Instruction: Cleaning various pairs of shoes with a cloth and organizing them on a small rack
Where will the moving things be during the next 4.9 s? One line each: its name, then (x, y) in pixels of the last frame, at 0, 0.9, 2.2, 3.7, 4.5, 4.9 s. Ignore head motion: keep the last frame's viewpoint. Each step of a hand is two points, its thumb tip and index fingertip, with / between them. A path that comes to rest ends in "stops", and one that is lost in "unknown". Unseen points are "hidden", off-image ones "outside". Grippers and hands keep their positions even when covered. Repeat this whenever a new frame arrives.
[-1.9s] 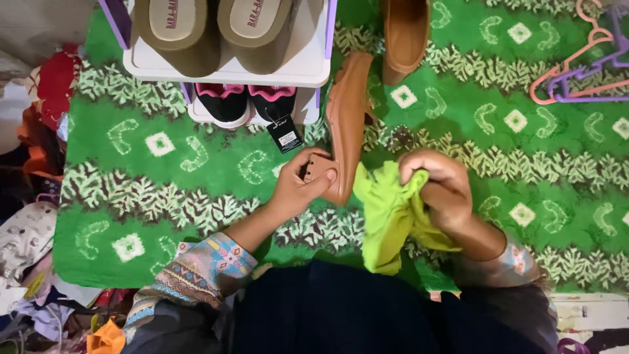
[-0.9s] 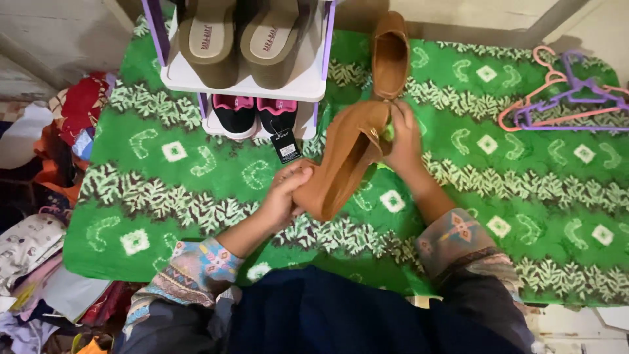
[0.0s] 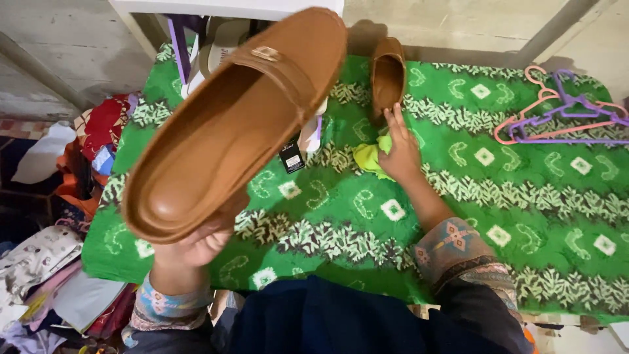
brown heeled loafer: (236, 126) (180, 36) outside outside stops
brown heeled loafer: (388, 77) (388, 77) (385, 81) (341, 167) (342, 188) (342, 181)
lime green cloth: (371, 157) (372, 160) (370, 153) (332, 243) (338, 169) (372, 155)
left hand: (146, 190)/(206, 146) outside/(203, 19) (173, 36)/(140, 10) (328, 203)/(331, 182) (330, 211)/(337, 187) (324, 205)/(335, 180)
right hand: (383, 152)/(387, 109) (383, 153)/(386, 110) (380, 143)/(392, 114) (335, 249)/(323, 220) (342, 172)/(342, 159) (373, 152)/(378, 135)

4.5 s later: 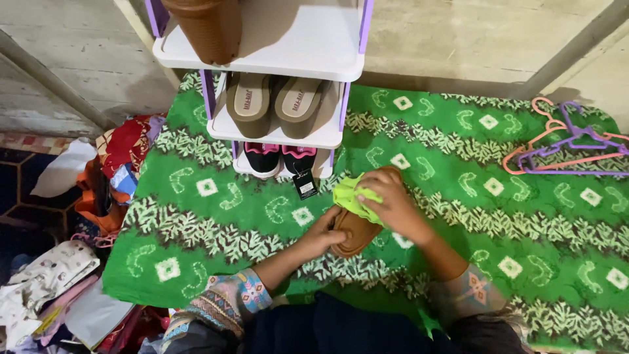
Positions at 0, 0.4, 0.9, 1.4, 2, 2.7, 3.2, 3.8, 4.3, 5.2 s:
brown heeled loafer: (362, 218) (362, 211) (355, 206) (346, 185) (357, 201) (363, 199) (362, 193) (354, 208) (256, 222) (318, 19)
lime green cloth: (355, 197) (387, 182) (377, 193) (314, 228) (383, 181) (373, 225) (357, 228) (391, 197) (374, 194) (373, 198)
left hand: (345, 237)/(352, 212) (339, 230)/(350, 206) (337, 220)/(346, 201) (320, 206)/(338, 200) (339, 218)/(337, 193) (361, 265)/(349, 198) (357, 252)/(344, 193) (342, 248)/(341, 186) (221, 298)/(213, 212) (358, 45)/outside
right hand: (359, 200)/(359, 187) (388, 180)/(394, 163) (384, 185)/(382, 176) (338, 246)/(337, 227) (406, 180)/(407, 163) (373, 219)/(369, 200) (362, 226)/(357, 205) (410, 189)/(401, 176) (396, 180)/(391, 172) (397, 183)/(391, 174)

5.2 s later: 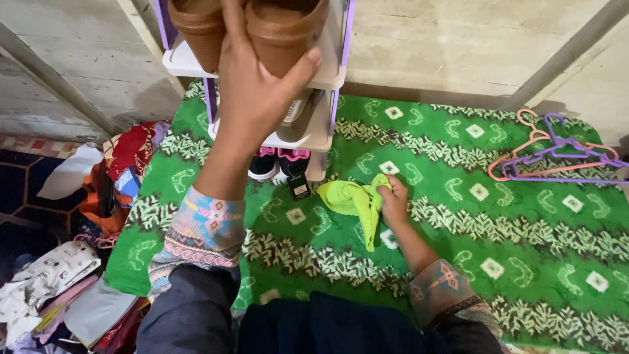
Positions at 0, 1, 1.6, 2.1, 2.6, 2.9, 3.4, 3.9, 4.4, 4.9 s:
brown heeled loafer: (286, 31) (290, 31) (286, 51) stops
lime green cloth: (357, 202) (353, 204) (352, 204) (353, 204) (348, 216) (356, 214) (334, 220) (366, 216) (367, 198) (352, 238)
black and pink sneaker: (294, 162) (294, 162) (294, 162) (294, 162) (296, 166) (294, 164) (286, 192) (339, 201) (349, 224) (370, 231)
left hand: (316, 54)/outside (322, 39)/outside (292, 129)/(261, 106) (305, 169)/(290, 156) (304, 178)/(292, 152) (305, 175)/(294, 159) (288, 220)/(269, 210) (326, 240)/(313, 229) (334, 254)/(328, 251) (338, 275)/(335, 270)
right hand: (380, 187)/(375, 179) (378, 188)/(373, 180) (376, 189)/(372, 183) (376, 189)/(371, 182) (341, 222)/(345, 190) (355, 208)/(358, 192) (344, 220)/(337, 203) (365, 215)/(365, 199) (376, 199)/(371, 181) (360, 238)/(344, 223)

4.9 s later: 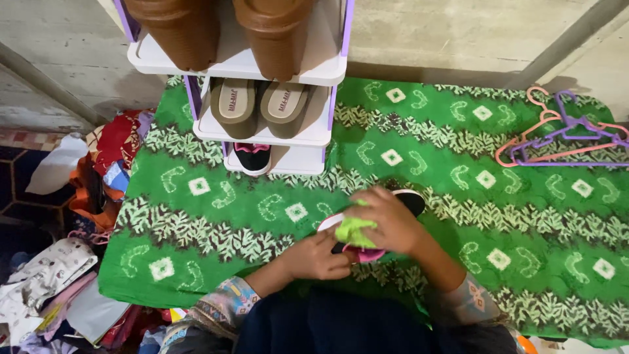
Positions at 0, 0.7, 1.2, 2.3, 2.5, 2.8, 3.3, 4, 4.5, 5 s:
lime green cloth: (355, 231) (390, 177) (414, 160) (409, 163) (377, 189) (365, 185) (387, 170) (395, 170) (355, 193) (370, 176)
black and pink sneaker: (374, 224) (349, 180) (381, 122) (377, 118) (377, 118) (370, 119) (393, 112) (396, 114) (401, 116) (401, 116)
black and pink sneaker: (253, 157) (253, 157) (253, 157) (253, 157) (253, 157) (249, 155) (244, 158) (231, 192) (344, 174) (343, 175)
left hand: (342, 269)/(338, 265) (336, 213)/(322, 203) (385, 158)/(377, 146) (293, 167)/(283, 160) (264, 167)/(239, 147) (264, 164)/(234, 137) (262, 165)/(230, 147) (238, 219)/(202, 198) (339, 208)/(317, 184) (330, 210)/(309, 187)
right hand: (363, 231)/(346, 216) (398, 170)/(400, 154) (421, 159)/(427, 150) (420, 163)/(424, 151) (382, 180)/(392, 146) (368, 177)/(376, 131) (395, 158)/(404, 134) (406, 162)/(409, 136) (364, 198)/(361, 176) (365, 180)/(371, 175)

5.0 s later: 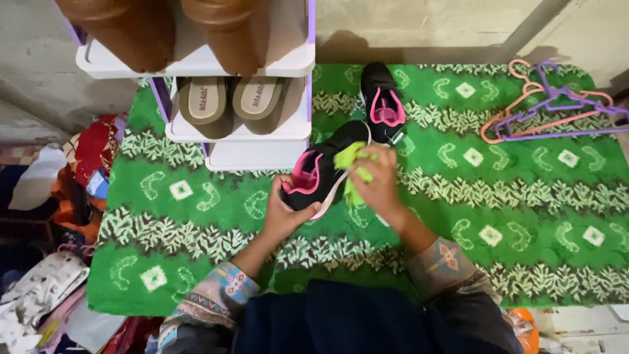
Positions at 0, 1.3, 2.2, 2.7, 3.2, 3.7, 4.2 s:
lime green cloth: (354, 167) (360, 176) (384, 162) (371, 166) (372, 166) (366, 191) (334, 216)
black and pink sneaker: (382, 102) (382, 102) (381, 99) (369, 104) stops
black and pink sneaker: (324, 169) (337, 202) (339, 121) (334, 102) (334, 103) (329, 108) (329, 108)
left hand: (317, 205)/(293, 184) (335, 233)/(331, 231) (355, 163)/(335, 143) (354, 137)/(332, 118) (350, 138)/(329, 121) (328, 153)/(315, 137) (278, 118)/(237, 96)
right hand: (349, 172)/(355, 166) (361, 183)/(354, 169) (379, 138)/(388, 116) (371, 147)/(378, 127) (370, 148)/(375, 123) (360, 165)/(362, 147) (324, 214)/(322, 184)

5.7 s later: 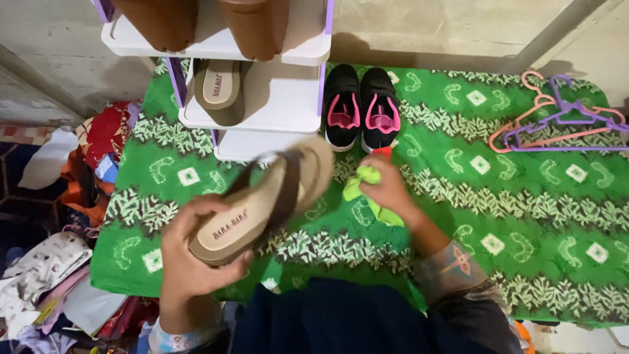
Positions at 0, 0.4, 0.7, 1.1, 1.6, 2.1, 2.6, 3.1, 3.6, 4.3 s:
lime green cloth: (370, 194) (402, 175) (384, 180) (369, 176) (364, 182) (357, 197) (383, 165) (372, 172) (401, 214) (404, 224)
olive wedge flip-flop: (263, 205) (334, 187) (336, 191) (339, 193) (348, 177) (352, 177) (352, 186) (354, 187) (345, 185) (374, 154)
left hand: (247, 249)/(222, 203) (316, 222)/(313, 193) (324, 226)/(320, 199) (327, 223)/(315, 182) (348, 197)/(332, 163) (344, 196)/(333, 163) (356, 213)/(351, 183) (355, 218)/(348, 175) (349, 209)/(322, 162) (372, 196)/(343, 145)
right hand: (361, 187)/(361, 170) (401, 162)/(401, 146) (382, 172)/(384, 154) (364, 185)/(375, 158) (364, 187)/(367, 169) (355, 206)/(355, 190) (380, 173)/(383, 159) (373, 177)/(370, 161) (386, 192)/(387, 184) (380, 199)/(389, 159)

